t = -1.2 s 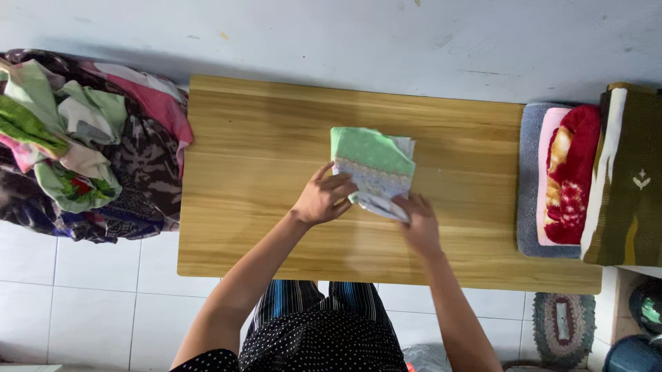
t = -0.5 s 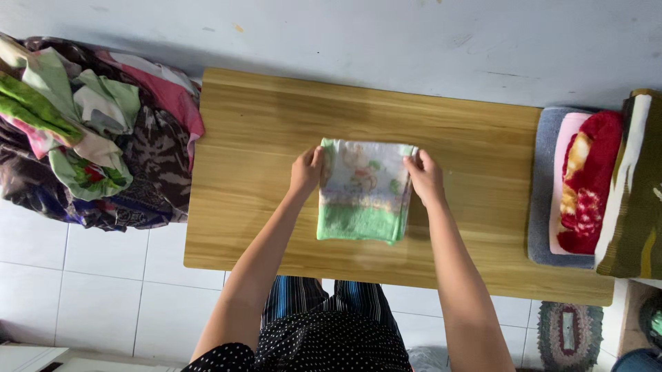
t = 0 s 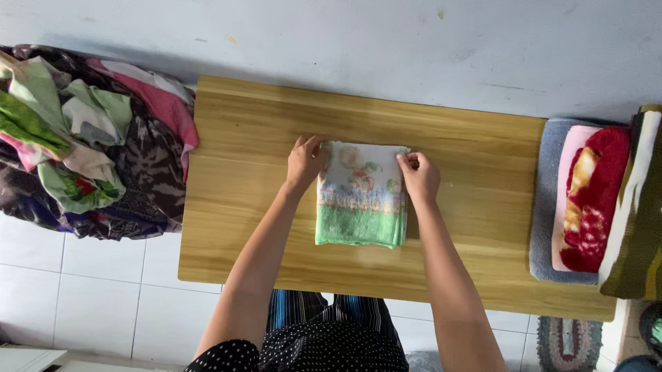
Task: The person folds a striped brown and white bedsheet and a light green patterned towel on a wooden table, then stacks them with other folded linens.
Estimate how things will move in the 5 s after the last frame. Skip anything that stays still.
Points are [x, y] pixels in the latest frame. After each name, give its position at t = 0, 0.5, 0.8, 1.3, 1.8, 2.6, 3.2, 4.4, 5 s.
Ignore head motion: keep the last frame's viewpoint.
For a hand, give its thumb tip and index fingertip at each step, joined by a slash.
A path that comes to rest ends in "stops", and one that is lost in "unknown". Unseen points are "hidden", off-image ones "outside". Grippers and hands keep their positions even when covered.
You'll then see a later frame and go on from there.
light green patterned towel: [361, 194] [358, 192] [360, 190] [359, 190] [362, 193] [406, 216] [588, 241] outside outside
left hand: [325, 149]/[325, 138] [316, 156]/[307, 143] [327, 182]/[320, 160] [347, 210]/[344, 180] [325, 198]/[314, 174] [377, 217]/[379, 185] [558, 235]/[564, 197] outside [657, 255]/outside
right hand: [401, 157]/[408, 161] [392, 172]/[401, 178] [395, 180]/[402, 172] [374, 199]/[384, 174] [386, 203]/[410, 192] [434, 229]/[437, 215] [617, 265]/[618, 240] outside outside

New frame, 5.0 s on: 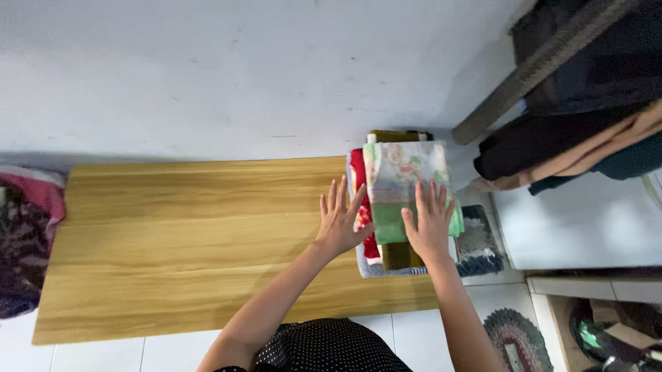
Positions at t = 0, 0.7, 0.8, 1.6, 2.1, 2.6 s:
left hand: [374, 228]/[362, 185] [224, 261]/[187, 229] [199, 276]/[156, 247] [34, 350]/outside outside outside
right hand: [404, 209]/[419, 182] [230, 247]/[229, 212] [203, 263]/[200, 226] [31, 323]/[28, 284] outside outside

